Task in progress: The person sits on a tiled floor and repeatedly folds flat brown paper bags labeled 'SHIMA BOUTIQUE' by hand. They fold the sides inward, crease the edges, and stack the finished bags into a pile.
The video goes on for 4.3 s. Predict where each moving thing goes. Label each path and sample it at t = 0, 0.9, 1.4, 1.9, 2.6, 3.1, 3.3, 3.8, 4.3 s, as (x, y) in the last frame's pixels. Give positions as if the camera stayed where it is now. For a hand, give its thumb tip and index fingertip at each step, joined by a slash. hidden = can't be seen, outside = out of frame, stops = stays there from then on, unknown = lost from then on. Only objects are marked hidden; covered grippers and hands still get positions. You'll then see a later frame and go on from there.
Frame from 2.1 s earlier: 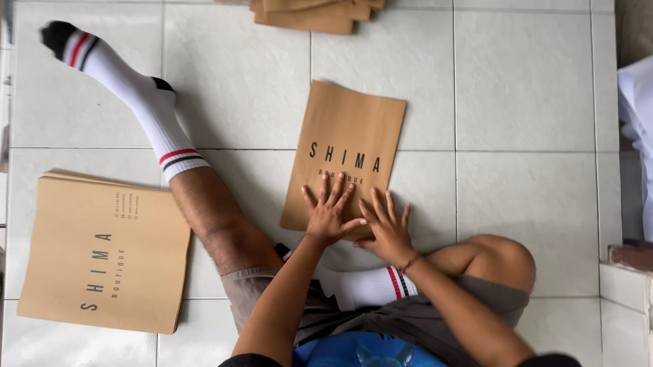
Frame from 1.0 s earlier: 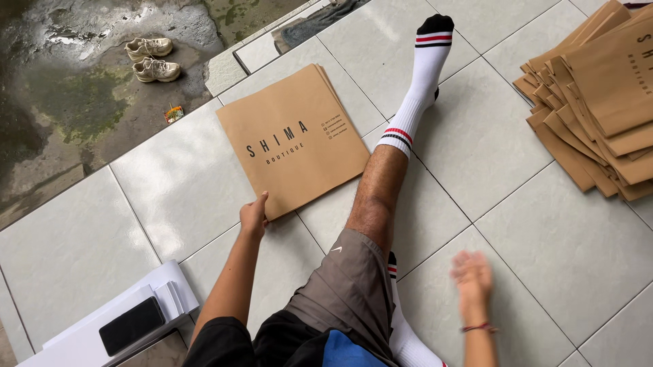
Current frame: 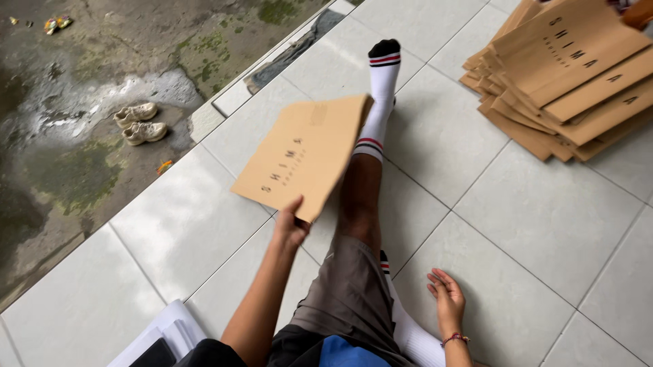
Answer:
stack of flat brown paper bags: (303, 156) (304, 156) (303, 154) (299, 160) (295, 169) (297, 168) (301, 170) (301, 167) (298, 159)
left hand: (302, 196)/(301, 190) (296, 188)/(294, 193) (292, 171)/(292, 181) (295, 175)/(293, 185) (297, 215)/(292, 228) (290, 215)/(298, 221) (288, 214)/(294, 224) (283, 211)/(288, 216) (296, 201)/(287, 209)
right hand: (437, 280)/(437, 270) (429, 276)/(431, 262) (427, 276)/(429, 261) (424, 279)/(425, 264) (398, 294)/(397, 279) (408, 293)/(416, 276) (427, 240)/(437, 226) (408, 292)/(400, 318) (412, 319)/(411, 311)

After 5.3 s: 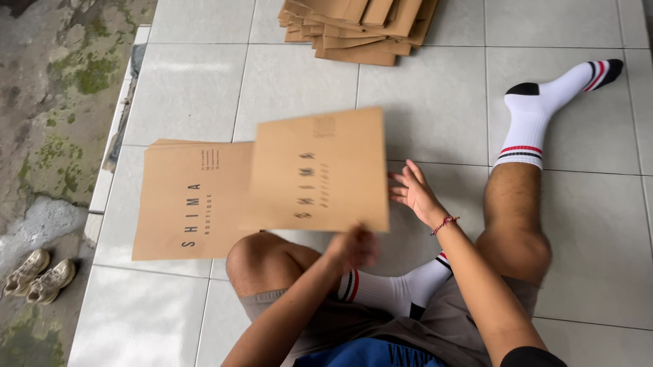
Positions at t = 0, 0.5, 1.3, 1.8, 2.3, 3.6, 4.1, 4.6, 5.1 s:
brown SHIMA paper bag: (320, 171) (364, 194) (369, 194) (375, 191) (368, 209) (376, 136) (383, 184) (358, 169) (359, 162)
left hand: (360, 219)/(373, 235) (312, 183)/(293, 186) (307, 183)/(299, 184) (354, 189)/(325, 156) (390, 211)/(373, 202) (415, 184)/(414, 205) (321, 193)/(314, 198) (354, 193)/(307, 165) (357, 187)/(305, 162)
right hand: (406, 166)/(408, 160) (418, 196)/(431, 172) (429, 175)/(428, 174) (428, 195)/(429, 194) (437, 214)/(451, 192) (418, 193)/(415, 177) (350, 203)/(348, 182) (402, 180)/(407, 156) (393, 212)/(412, 168)

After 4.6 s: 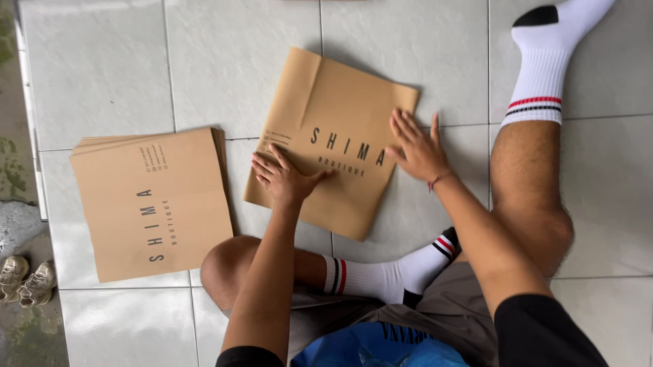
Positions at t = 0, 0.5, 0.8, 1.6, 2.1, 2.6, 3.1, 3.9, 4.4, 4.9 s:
brown SHIMA paper bag: (332, 143) (332, 132) (343, 135) (403, 136) (394, 137) (364, 152) (378, 149) (377, 145) (344, 145) (339, 146)
left hand: (330, 174)/(268, 147) (332, 164)/(267, 141) (333, 171)/(286, 149) (330, 108)/(326, 77) (335, 241)/(341, 181) (334, 182)/(315, 175) (335, 184)/(323, 169) (325, 182)/(324, 173) (347, 178)/(317, 155) (355, 185)/(326, 150)
right hand: (384, 149)/(389, 117) (377, 190)/(396, 132) (360, 208)/(354, 180) (355, 177)/(357, 149) (358, 181)/(359, 151) (400, 175)/(421, 149) (335, 151)/(332, 126) (334, 209)/(335, 169) (378, 175)/(380, 145) (377, 113)/(379, 88)

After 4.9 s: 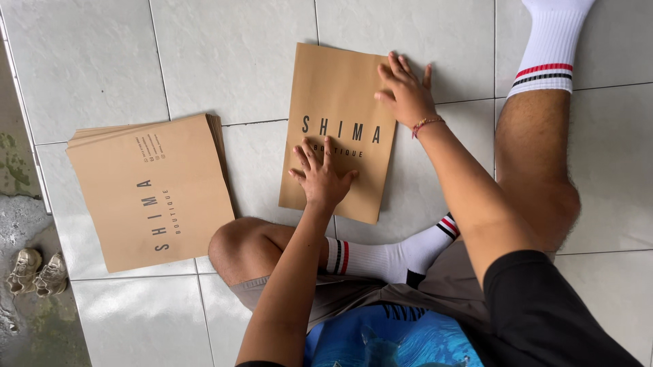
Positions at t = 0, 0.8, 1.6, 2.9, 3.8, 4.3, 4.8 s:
brown SHIMA paper bag: (339, 133) (330, 106) hidden hidden hidden hidden hidden
brown SHIMA paper bag: hidden hidden (151, 193) (328, 138) (356, 161) (358, 160) (335, 177)
left hand: (357, 172)/(326, 137) (297, 160)/(280, 144) (220, 250)/(206, 227) (377, 194)/(371, 177) (282, 161)/(272, 160) (279, 162)/(264, 153) (355, 216)/(330, 127)
right hand: (377, 96)/(379, 69) (374, 180)/(380, 144) (395, 186)/(390, 162) (394, 137)/(412, 99) (417, 119)/(422, 125) (413, 123)/(412, 129) (418, 175)/(430, 194)

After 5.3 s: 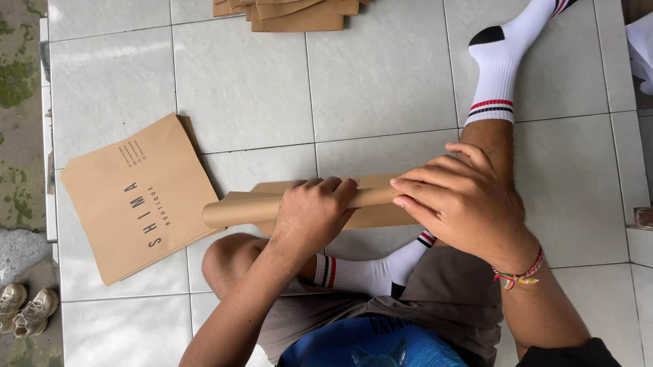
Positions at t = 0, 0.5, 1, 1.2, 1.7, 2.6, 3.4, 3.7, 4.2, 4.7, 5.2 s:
brown SHIMA paper bag: (321, 204) (336, 211) (331, 194) (328, 158) (344, 143) (320, 148) (366, 130) (370, 135) (358, 135) (354, 150) (357, 153)
left hand: (343, 202)/(342, 194) (388, 200)/(386, 197) (375, 185)/(380, 172) (385, 191)/(380, 179) (291, 176)/(291, 180) (318, 182)/(263, 161) (318, 178)/(312, 151) (300, 130)/(291, 104) (341, 235)/(328, 190) (333, 179)/(314, 172) (325, 189)/(317, 180)
right hand: (398, 190)/(395, 185) (401, 191)/(403, 200) (399, 185)/(399, 196) (400, 178)/(389, 182) (317, 186)/(309, 159) (384, 124)/(386, 100) (338, 183)/(338, 158) (339, 186)/(337, 160) (355, 162)/(368, 159) (379, 180)/(388, 147) (323, 160)/(316, 138)

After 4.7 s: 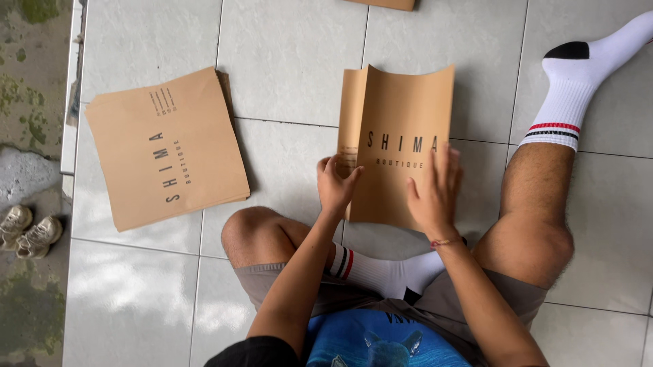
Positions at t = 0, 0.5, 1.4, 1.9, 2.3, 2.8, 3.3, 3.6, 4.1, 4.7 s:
brown SHIMA paper bag: (396, 146) (394, 145) (387, 146) (370, 134) (369, 131) (361, 142) outside outside stops
brown SHIMA paper bag: hidden hidden hidden hidden hidden hidden (159, 150) (166, 152) (217, 149) (369, 165)
left hand: (362, 169)/(342, 157) (351, 177)/(343, 166) (338, 172)/(339, 168) (374, 184)/(343, 147) (376, 183)/(342, 144) (374, 185)/(340, 144) (249, 166)/(233, 153) (222, 192)/(229, 184) (289, 167)/(292, 164) (311, 156)/(296, 150)
right hand: (411, 180)/(430, 149) (354, 147)/(352, 123) (376, 219)/(367, 190) (383, 195)/(376, 169) (394, 116)/(401, 85) (373, 195)/(405, 170) (412, 70)/(440, 38) (375, 149)/(374, 131) (358, 170)/(355, 156) (426, 161)/(447, 149)

